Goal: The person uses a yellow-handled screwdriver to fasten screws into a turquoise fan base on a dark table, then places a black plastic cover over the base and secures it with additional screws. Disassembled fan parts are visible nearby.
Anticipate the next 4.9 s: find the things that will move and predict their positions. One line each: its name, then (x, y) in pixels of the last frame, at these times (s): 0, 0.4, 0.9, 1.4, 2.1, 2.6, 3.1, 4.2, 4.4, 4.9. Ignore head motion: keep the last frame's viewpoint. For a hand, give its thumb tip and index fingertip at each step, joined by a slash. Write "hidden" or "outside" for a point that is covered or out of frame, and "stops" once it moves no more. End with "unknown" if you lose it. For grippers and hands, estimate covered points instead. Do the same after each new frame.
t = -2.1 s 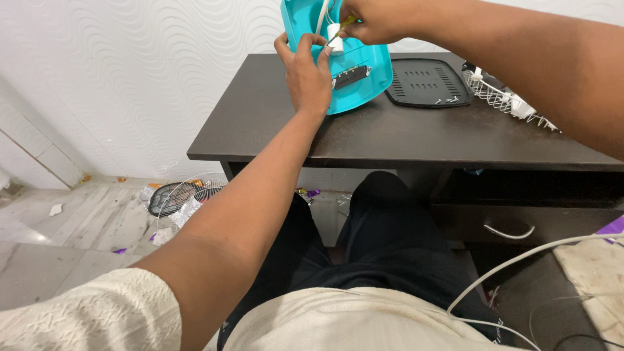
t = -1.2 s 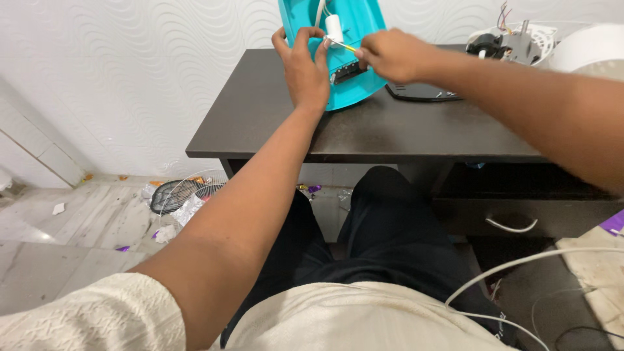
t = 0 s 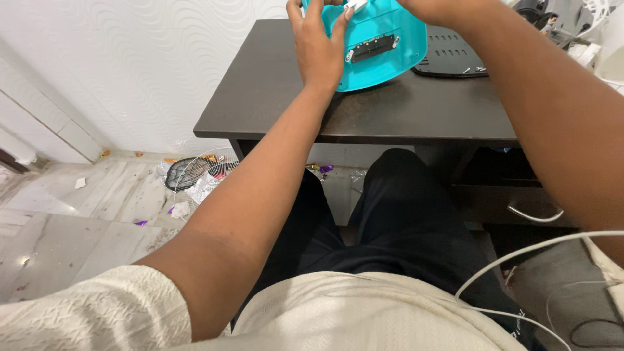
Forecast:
yellow-handled screwdriver: hidden outside outside outside outside outside (360, 3) outside outside (374, 21)
turquoise fan base: (367, 25) (368, 25) (366, 24) (365, 23) (362, 19) (364, 17) (363, 17) (361, 16) (360, 15) (351, 19)
right hand: outside/(404, 5) (381, 8)/outside (381, 6)/outside (383, 8)/outside (364, 3)/outside outside outside outside outside (371, 27)/(378, 31)

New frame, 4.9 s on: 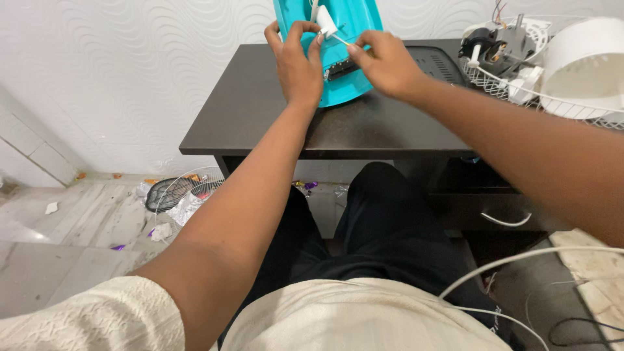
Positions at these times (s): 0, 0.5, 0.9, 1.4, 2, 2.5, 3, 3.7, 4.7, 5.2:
yellow-handled screwdriver: (351, 46) (385, 67) (388, 75) (389, 73) (385, 67) (357, 77) (345, 72) (330, 68) (362, 56) (382, 57)
turquoise fan base: (330, 44) (325, 44) (322, 45) (315, 45) (316, 44) (326, 41) stops
left hand: (319, 35)/(315, 30) (317, 33)/(299, 28) (312, 32)/(294, 37) (305, 33)/(284, 43) (315, 68)/(297, 26) (322, 78)/(308, 57) (321, 81)/(306, 64) stops
right hand: (349, 51)/(355, 55) (379, 69)/(386, 79) (374, 73)/(387, 90) (376, 70)/(388, 93) (395, 72)/(391, 64) (351, 81)/(349, 71) (345, 76)/(343, 66) (346, 69)/(330, 62) (356, 61)/(355, 49) (380, 59)/(380, 51)

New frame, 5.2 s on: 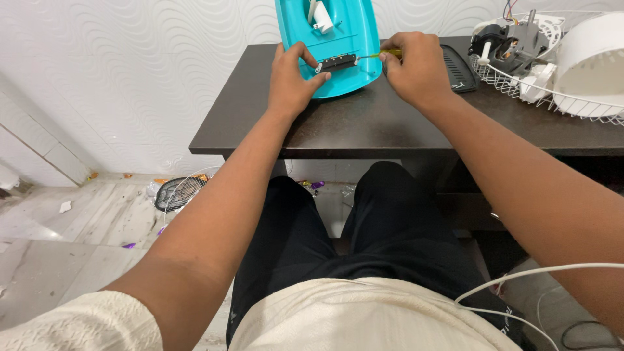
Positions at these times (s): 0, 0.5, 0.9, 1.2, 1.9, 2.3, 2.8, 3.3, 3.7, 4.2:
yellow-handled screwdriver: (386, 54) (392, 54) (385, 68) (387, 68) (374, 63) (375, 65) (482, 69) (477, 76) (473, 80) (481, 80)
left hand: (326, 77)/(309, 66) (327, 78)/(310, 66) (326, 77)/(309, 66) (326, 78)/(308, 64) (327, 83)/(308, 66) (326, 83)/(307, 63) (399, 81)/(401, 59) (439, 91)/(434, 79) (433, 86)/(428, 80) (433, 95)/(427, 85)
right hand: (384, 55)/(384, 47) (386, 53)/(388, 50) (379, 65)/(384, 63) (378, 64)/(381, 63) (377, 59)/(382, 66) (382, 54)/(381, 70) (466, 73)/(479, 85) (462, 88)/(469, 83) (451, 97)/(458, 92) (467, 88)/(469, 83)

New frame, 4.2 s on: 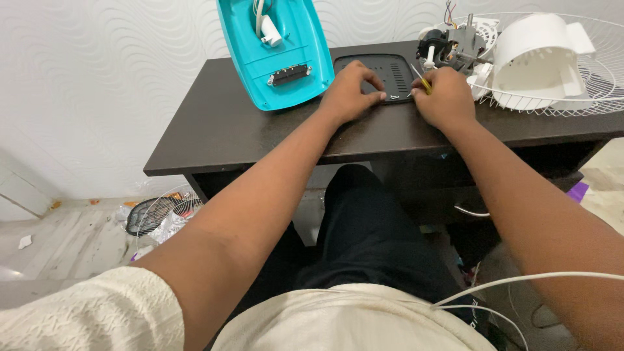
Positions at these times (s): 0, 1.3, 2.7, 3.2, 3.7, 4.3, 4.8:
yellow-handled screwdriver: (424, 83) (423, 83) (432, 74) (449, 74) (436, 74) (432, 79) (430, 79)
left hand: (383, 99)/(377, 91) (378, 89)/(374, 85) (384, 90)/(386, 63) (388, 95)/(389, 80) (387, 95)/(387, 85) (386, 93)/(387, 87) (392, 95)/(383, 89)
right hand: (413, 91)/(415, 87) (408, 97)/(412, 96) (413, 86)/(418, 80) (428, 91)/(429, 84) (430, 89)/(431, 84) (425, 93)/(424, 87) (423, 88)/(427, 80)

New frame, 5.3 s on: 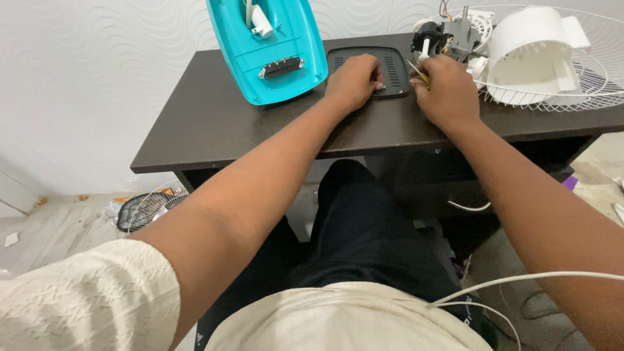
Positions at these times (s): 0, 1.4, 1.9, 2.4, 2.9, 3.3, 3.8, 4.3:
yellow-handled screwdriver: (423, 77) (444, 64) (437, 74) (437, 73) (433, 73) (397, 70) (407, 54) (455, 75)
left hand: (381, 85)/(375, 79) (379, 79)/(383, 57) (376, 87)/(380, 74) (376, 86)/(380, 73) (378, 85)/(380, 73) (377, 83)/(377, 71) (370, 76)/(367, 57) (394, 89)/(394, 81)
right hand: (411, 82)/(418, 74) (428, 68)/(430, 69) (426, 88)/(428, 87) (428, 89)/(427, 87) (423, 87)/(425, 80) (388, 86)/(393, 78) (392, 80)/(397, 75) (432, 89)/(434, 86)

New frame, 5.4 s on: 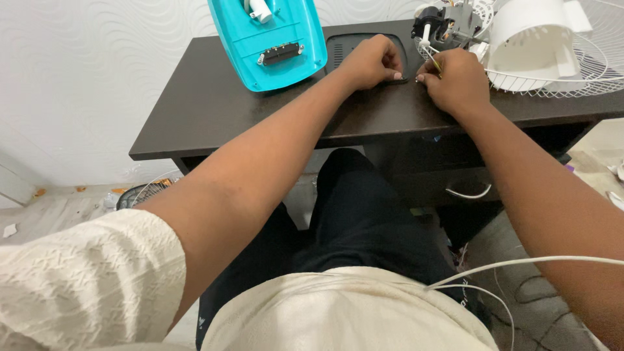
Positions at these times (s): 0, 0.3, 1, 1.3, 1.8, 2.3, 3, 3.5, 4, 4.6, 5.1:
yellow-handled screwdriver: (436, 65) (436, 65) (442, 65) (442, 64) (444, 63) (444, 64) (447, 58) (449, 54) (447, 54) (449, 55) (455, 54)
left hand: (399, 76)/(394, 66) (400, 76)/(394, 68) (392, 72)/(390, 65) (398, 76)/(391, 70) (392, 75)/(388, 70) (384, 74)/(383, 69) (412, 63)/(405, 60) (412, 63)/(407, 60) (415, 57)/(403, 59) (408, 55)/(405, 60) (394, 62)/(393, 58)
right hand: (420, 78)/(423, 75) (419, 80)/(422, 74) (423, 75)/(426, 67) (423, 74)/(426, 68) (425, 73)/(427, 67) (424, 73)/(428, 67) (416, 66)/(419, 59) (419, 61)/(421, 56) (419, 61)/(423, 58) (416, 62)/(417, 58) (429, 65)/(430, 60)

